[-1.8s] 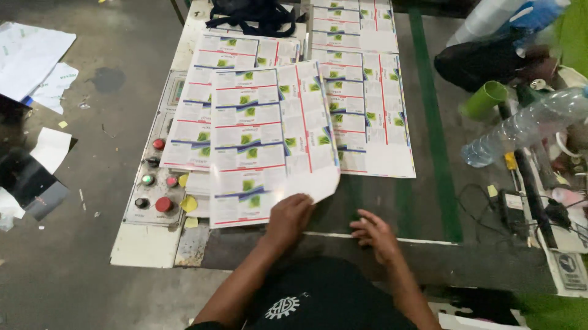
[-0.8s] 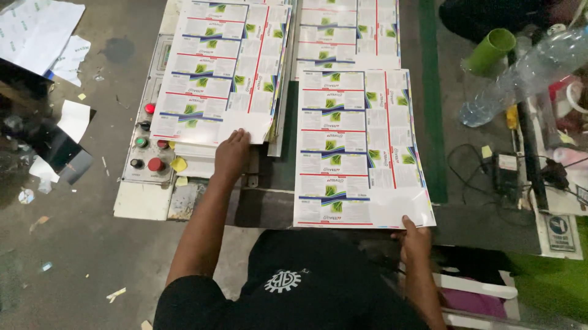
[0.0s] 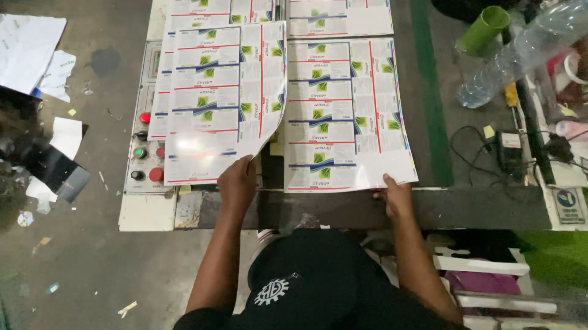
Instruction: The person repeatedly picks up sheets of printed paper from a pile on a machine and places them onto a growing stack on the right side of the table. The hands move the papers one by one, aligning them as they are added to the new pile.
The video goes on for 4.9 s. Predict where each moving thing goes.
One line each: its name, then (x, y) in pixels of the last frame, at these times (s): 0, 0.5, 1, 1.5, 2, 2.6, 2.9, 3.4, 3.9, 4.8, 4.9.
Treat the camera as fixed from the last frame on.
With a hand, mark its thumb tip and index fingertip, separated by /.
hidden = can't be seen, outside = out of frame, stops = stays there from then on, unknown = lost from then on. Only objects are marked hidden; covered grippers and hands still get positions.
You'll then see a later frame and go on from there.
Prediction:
printed label sheet: (347, 115) (343, 85) (320, 8) (320, 8) (320, 8) (320, 8) (320, 8) (320, 8) hidden hidden hidden
printed label sheet: (228, 103) (222, 112) (264, 129) (328, 135) (350, 139) (345, 122) (332, 26) stops
printed label sheet: (221, 13) (221, 13) (221, 13) (221, 13) (210, 69) (219, 92) (219, 103) (265, 137) (341, 135) stops
printed label sheet: hidden hidden hidden hidden hidden (209, 6) (209, 6) (209, 6) (209, 6) (216, 88) (215, 90)
left hand: (251, 162)/(250, 156) (267, 166)/(265, 161) (318, 204)/(320, 194) (258, 156)/(239, 130) (231, 135)/(232, 135) (251, 160)/(249, 155) (259, 168)/(258, 163) (317, 205)/(317, 192) (252, 152)/(234, 129) (245, 158)/(243, 155) (246, 158)/(243, 155)
right hand: (385, 175)/(385, 169) (381, 151)/(379, 151) (327, 189)/(319, 186) (390, 193)/(391, 186) (403, 213)/(405, 204) (393, 189)/(395, 183) (389, 191)/(393, 181) (333, 199)/(327, 198) (394, 203)/(393, 198) (403, 218)/(402, 213) (402, 217)/(400, 212)

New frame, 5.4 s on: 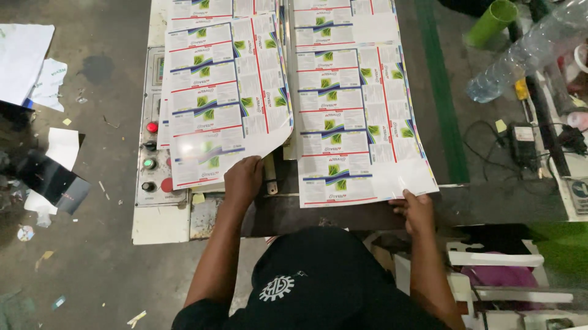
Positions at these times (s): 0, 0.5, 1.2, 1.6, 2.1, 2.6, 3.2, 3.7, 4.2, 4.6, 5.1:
printed label sheet: (360, 124) (314, 19) (314, 19) (314, 19) (314, 19) (314, 19) (314, 19) (314, 19) hidden hidden hidden
printed label sheet: (230, 101) (248, 130) (340, 123) (363, 135) (369, 141) (358, 131) (336, 26) stops
printed label sheet: (221, 8) (221, 8) (221, 8) (208, 67) (224, 85) (223, 98) (251, 145) (296, 151) (355, 143) (368, 147) (361, 151)
printed label sheet: hidden hidden hidden hidden hidden (202, 24) (202, 24) (202, 24) (202, 24) (213, 75) (210, 84)
left hand: (260, 162)/(259, 160) (308, 186)/(306, 183) (269, 151)/(251, 130) (246, 146)/(245, 137) (251, 151)/(251, 149) (253, 157)/(252, 156) (303, 190)/(302, 186) (289, 173)/(289, 162) (257, 154)/(243, 131) (243, 139)/(239, 131) (238, 132)/(235, 133)
right hand: (405, 191)/(402, 187) (371, 197)/(369, 187) (401, 182)/(400, 175) (416, 201)/(416, 194) (418, 211)/(418, 203) (403, 195)/(402, 190) (365, 197)/(362, 187) (370, 190)/(366, 186) (410, 202)/(409, 194) (421, 214)/(422, 205) (416, 213)/(415, 207)

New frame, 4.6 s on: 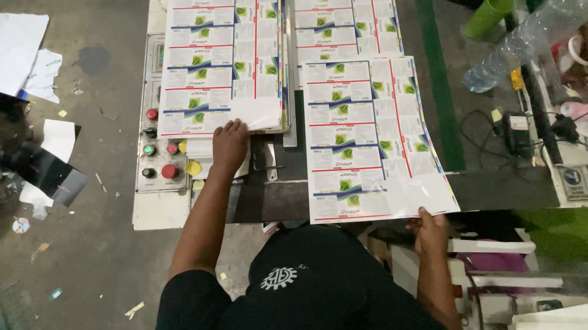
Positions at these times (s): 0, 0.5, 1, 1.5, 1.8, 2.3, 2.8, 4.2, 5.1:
printed label sheet: (375, 138) (368, 141) (362, 119) (334, 6) (334, 6) (334, 6) (334, 6) (334, 6) hidden
printed label sheet: (223, 62) (224, 69) (231, 77) (233, 94) (274, 130) (338, 121) (368, 134) (346, 13) (346, 13)
printed label sheet: hidden hidden outside outside outside outside (194, 52) (246, 80) (353, 121)
left hand: (246, 134)/(242, 125) (242, 125)/(239, 126) (243, 128)/(240, 129) (282, 159)/(280, 154) (330, 195)/(329, 186) (262, 141)/(243, 118) (235, 127)/(233, 129) (285, 165)/(283, 160) (263, 149)/(242, 123)
right hand: (421, 208)/(421, 200) (416, 208)/(414, 202) (403, 184)/(402, 178) (380, 182)/(379, 173) (343, 185)/(340, 185) (398, 182)/(397, 178) (416, 206)/(415, 200) (379, 188)/(377, 179) (401, 190)/(400, 185)

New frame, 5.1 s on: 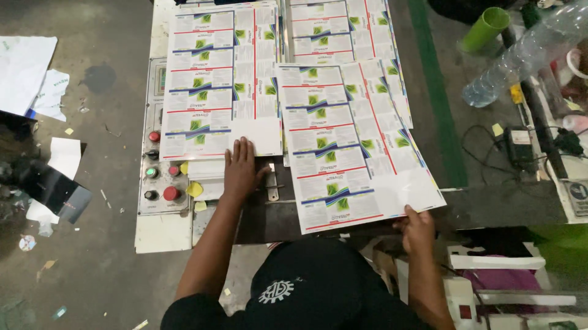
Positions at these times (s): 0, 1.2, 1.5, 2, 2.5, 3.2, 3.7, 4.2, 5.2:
printed label sheet: (354, 145) (365, 135) (363, 123) (333, 31) stops
printed label sheet: (223, 81) (228, 105) (230, 107) (245, 128) (292, 143) (361, 141) (369, 146) (362, 137) (347, 71)
printed label sheet: hidden (218, 25) (218, 25) (218, 25) (218, 25) (224, 89) (235, 97) (231, 111) (291, 150)
left hand: (268, 166)/(247, 142) (260, 165)/(258, 163) (260, 164)/(258, 162) (292, 179)/(291, 175) (292, 176)/(290, 166) (253, 156)/(249, 149) (259, 161)/(257, 158) (264, 165)/(263, 164) (322, 198)/(320, 186)
right hand: (407, 206)/(405, 201) (414, 219)/(413, 212) (406, 201)/(405, 195) (373, 196)/(371, 187) (364, 189)/(361, 184) (416, 209)/(415, 204) (420, 219)/(419, 213) (409, 207)/(408, 201) (362, 199)/(359, 194)

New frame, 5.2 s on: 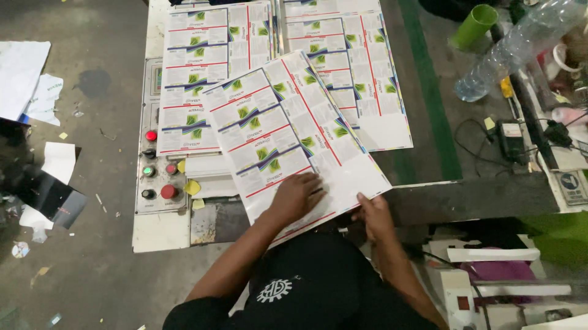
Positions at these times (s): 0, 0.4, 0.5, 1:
printed label sheet: (289, 147) (347, 144) (354, 145) (366, 145)
printed label sheet: (216, 64) (216, 64) (216, 64) (224, 80)
left hand: (321, 195)/(319, 183) (275, 162)/(258, 138) (274, 167)/(255, 138) (251, 148)/(251, 149)
right hand: (360, 196)/(358, 191) (402, 201)/(401, 195) (407, 204)/(405, 199) (413, 211)/(413, 204)

